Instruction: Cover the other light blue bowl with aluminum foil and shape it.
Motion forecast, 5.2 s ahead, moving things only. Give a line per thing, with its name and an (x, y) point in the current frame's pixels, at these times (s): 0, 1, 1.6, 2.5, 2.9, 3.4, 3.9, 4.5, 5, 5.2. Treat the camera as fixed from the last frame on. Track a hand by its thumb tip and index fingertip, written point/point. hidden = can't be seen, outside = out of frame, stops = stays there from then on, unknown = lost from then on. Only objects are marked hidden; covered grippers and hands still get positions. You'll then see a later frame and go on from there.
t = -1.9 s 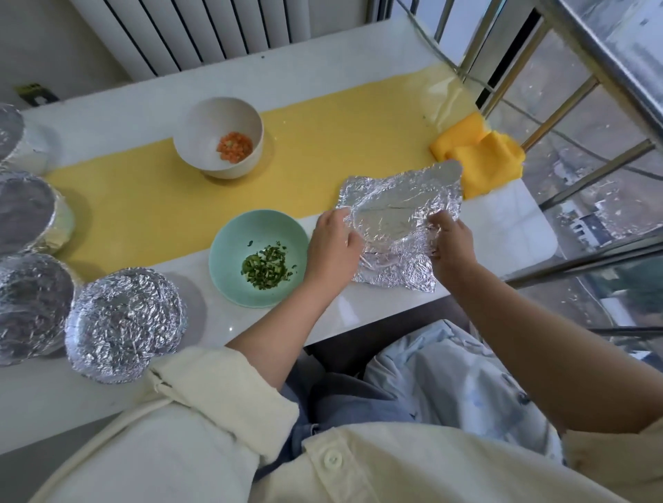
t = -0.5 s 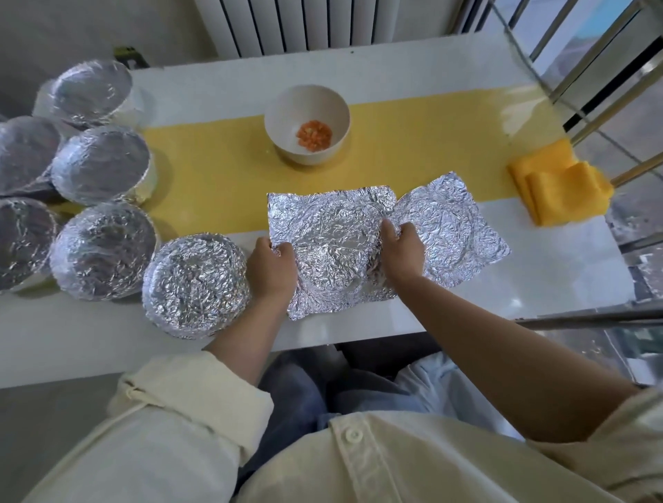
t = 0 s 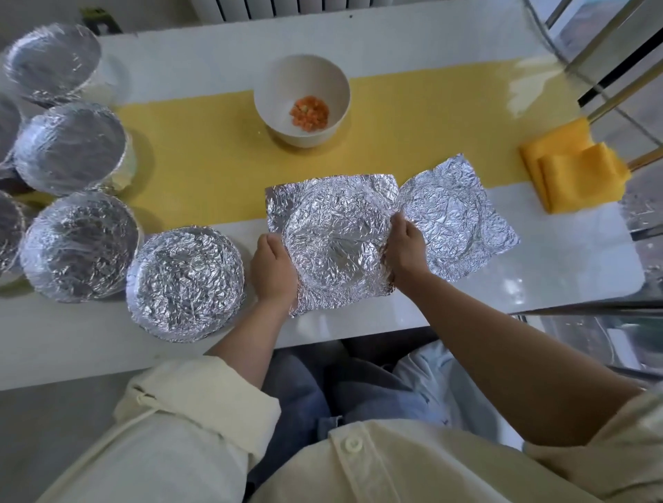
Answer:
aluminum foil sheet: (334, 242) (337, 241) (338, 242) (347, 235) (340, 237) (340, 234) (337, 241) (338, 244) (345, 232) (345, 232)
light blue bowl: (336, 244) (337, 238) (337, 238) (347, 235) (339, 234) (340, 231) (336, 238) (337, 240) (343, 231) (344, 231)
left hand: (267, 234)/(279, 240) (322, 224)/(309, 194) (290, 216)/(303, 222) (326, 223)/(304, 198) (295, 226)/(290, 206) (293, 205)/(306, 218) (293, 203)/(298, 193) (293, 203)/(304, 203) (300, 217)/(292, 197) (301, 220)/(292, 202)
right hand: (398, 213)/(386, 236) (348, 218)/(356, 189) (373, 205)/(372, 221) (360, 195)/(365, 162) (361, 187)/(355, 181) (380, 196)/(373, 217) (348, 186)/(344, 169) (349, 188)/(338, 190) (397, 205)/(386, 197) (387, 198)/(384, 182)

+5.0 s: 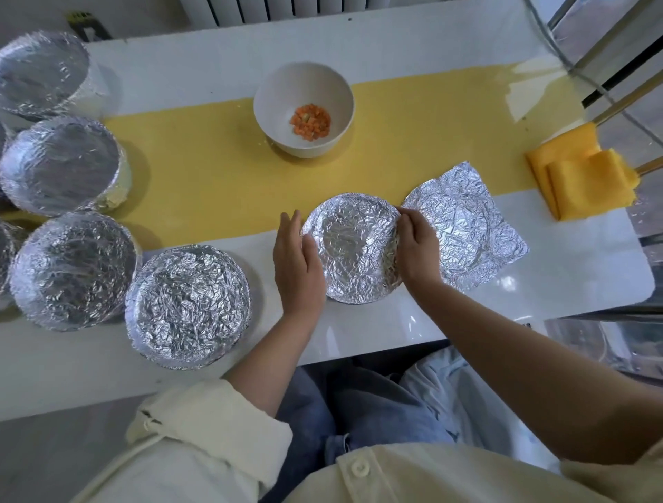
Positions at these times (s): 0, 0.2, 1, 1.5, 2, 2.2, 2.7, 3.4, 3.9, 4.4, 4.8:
aluminum foil sheet: (352, 248) (352, 248) (352, 244) (355, 243) (353, 242) (354, 243) (356, 241) (354, 239) stops
left hand: (306, 234)/(296, 212) (306, 236)/(296, 216) (288, 238)/(288, 228) (309, 266)/(305, 303) (310, 276)/(312, 299) (316, 281)/(315, 299) (307, 271)/(307, 285) (324, 265)/(318, 292) (318, 278)/(324, 286) (314, 271)/(322, 279) (318, 274)/(321, 285)
right hand: (405, 218)/(393, 210) (396, 212)/(391, 195) (342, 255)/(348, 241) (342, 302)/(348, 306) (342, 300)/(347, 309) (339, 297)/(345, 305) (337, 297)/(344, 304) (347, 290)/(350, 298) (340, 288)/(347, 300) (346, 305)/(353, 289) (345, 288)/(350, 298)

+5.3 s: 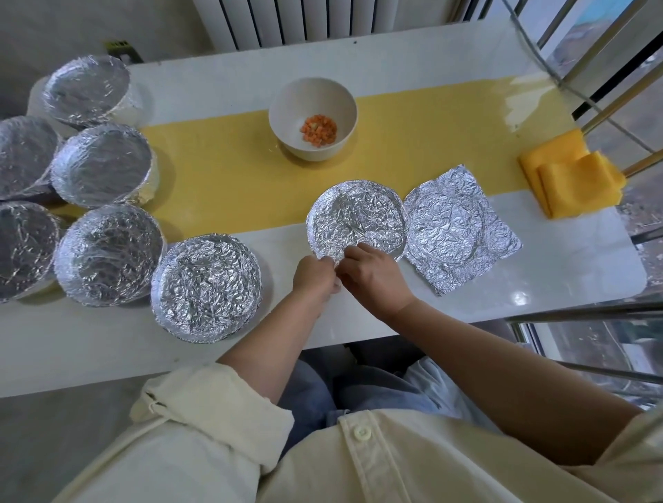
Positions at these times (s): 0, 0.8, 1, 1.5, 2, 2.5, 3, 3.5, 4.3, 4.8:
left hand: (328, 262)/(336, 271) (324, 262)/(327, 277) (327, 256)/(332, 273) (316, 256)/(324, 263) (326, 264)/(334, 265) (323, 261)/(331, 267) (324, 264)/(334, 273) (326, 259)/(334, 271) (327, 257)/(329, 272) (326, 266)/(337, 274)

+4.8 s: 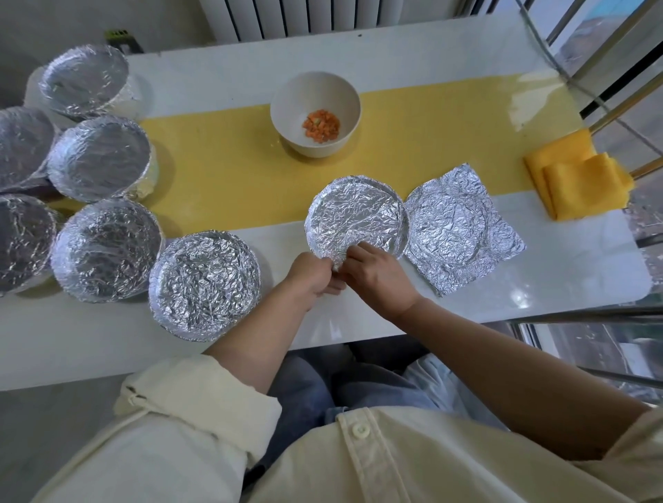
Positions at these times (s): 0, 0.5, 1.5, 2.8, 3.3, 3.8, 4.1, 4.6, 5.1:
left hand: (327, 265)/(337, 274) (318, 259)/(325, 271) (325, 264)/(334, 265) (320, 263)/(334, 273) (328, 263)/(339, 277) (313, 255)/(321, 271) (325, 258)/(331, 280) (317, 250)/(315, 274) (309, 242)/(308, 263)
right hand: (344, 273)/(351, 278) (344, 285)/(351, 265) (350, 277)/(354, 273) (356, 269)/(364, 277) (346, 268)/(356, 278) (352, 276)/(356, 274) (348, 266)/(354, 277) (345, 269)/(349, 277) (348, 278)/(353, 268)

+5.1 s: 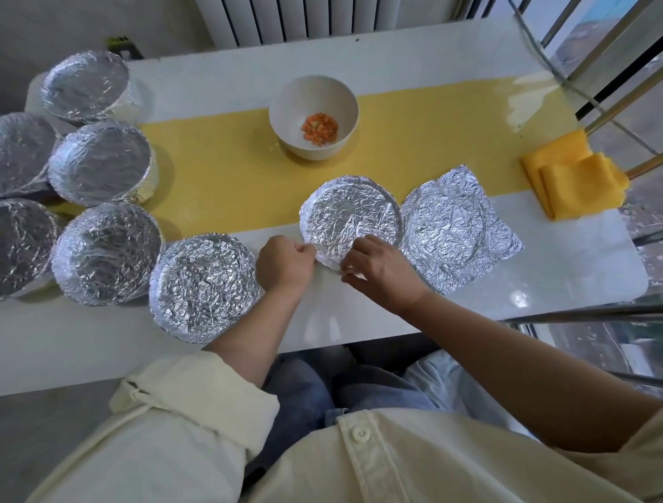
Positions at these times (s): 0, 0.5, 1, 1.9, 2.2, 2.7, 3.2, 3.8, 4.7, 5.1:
left hand: (309, 243)/(307, 264) (308, 250)/(309, 269) (322, 261)/(324, 271) (325, 259)/(332, 267) (323, 259)/(332, 265) (312, 249)/(320, 255) (326, 262)/(331, 263) (301, 230)/(286, 235) (309, 191)/(314, 191) (313, 187)/(326, 174)
right hand: (348, 279)/(352, 269) (345, 270)/(348, 279) (338, 270)/(344, 278) (345, 267)/(350, 275) (339, 264)/(346, 275) (351, 272)/(355, 269) (339, 264)/(348, 273) (396, 210)/(398, 197) (387, 198)/(379, 191) (381, 190)/(368, 207)

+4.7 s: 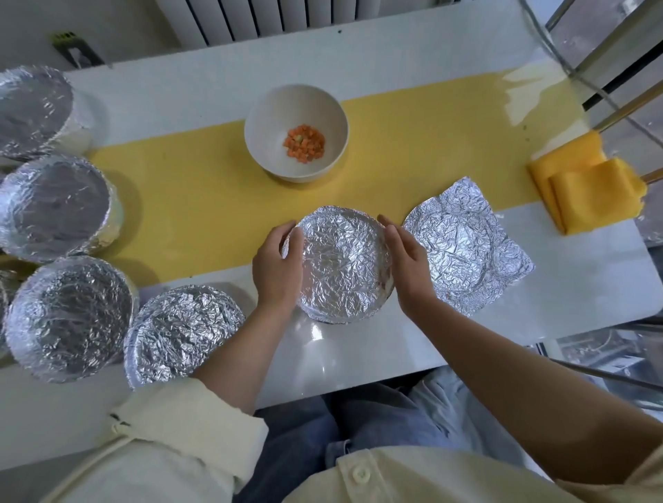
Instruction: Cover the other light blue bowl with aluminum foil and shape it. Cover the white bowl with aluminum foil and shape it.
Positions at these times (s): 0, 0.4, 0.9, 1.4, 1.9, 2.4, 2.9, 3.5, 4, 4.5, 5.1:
aluminum foil sheet: (341, 263) (342, 263) (326, 260) (320, 271) (317, 272) (305, 262) (194, 217) (161, 188) (167, 183) stops
light blue bowl: (341, 265) (342, 265) (326, 263) (320, 274) (318, 275) (305, 265) (195, 220) (161, 191) (167, 185) stops
white bowl with diced carrots: (296, 133) (296, 133) (296, 133) (296, 133) (296, 133) (296, 133) (296, 133) (296, 133) (296, 133) (302, 137) (345, 221)
left hand: (298, 228)/(303, 225) (301, 222)/(316, 207) (263, 253)/(265, 232) (258, 272)/(254, 256) (258, 275)/(264, 278) (248, 260)/(251, 261) (151, 223)/(162, 234) (135, 206)/(137, 208) (156, 166)/(161, 153) (246, 152)/(246, 153) (297, 232)/(301, 229)
right hand: (386, 230)/(376, 219) (378, 221)/(364, 239) (388, 223)/(386, 215) (374, 257)/(365, 248) (379, 253)/(363, 263) (365, 265)/(357, 275) (276, 230)/(274, 234) (241, 195)/(231, 201) (278, 187)/(278, 200) (335, 175)/(329, 174) (388, 242)/(382, 252)

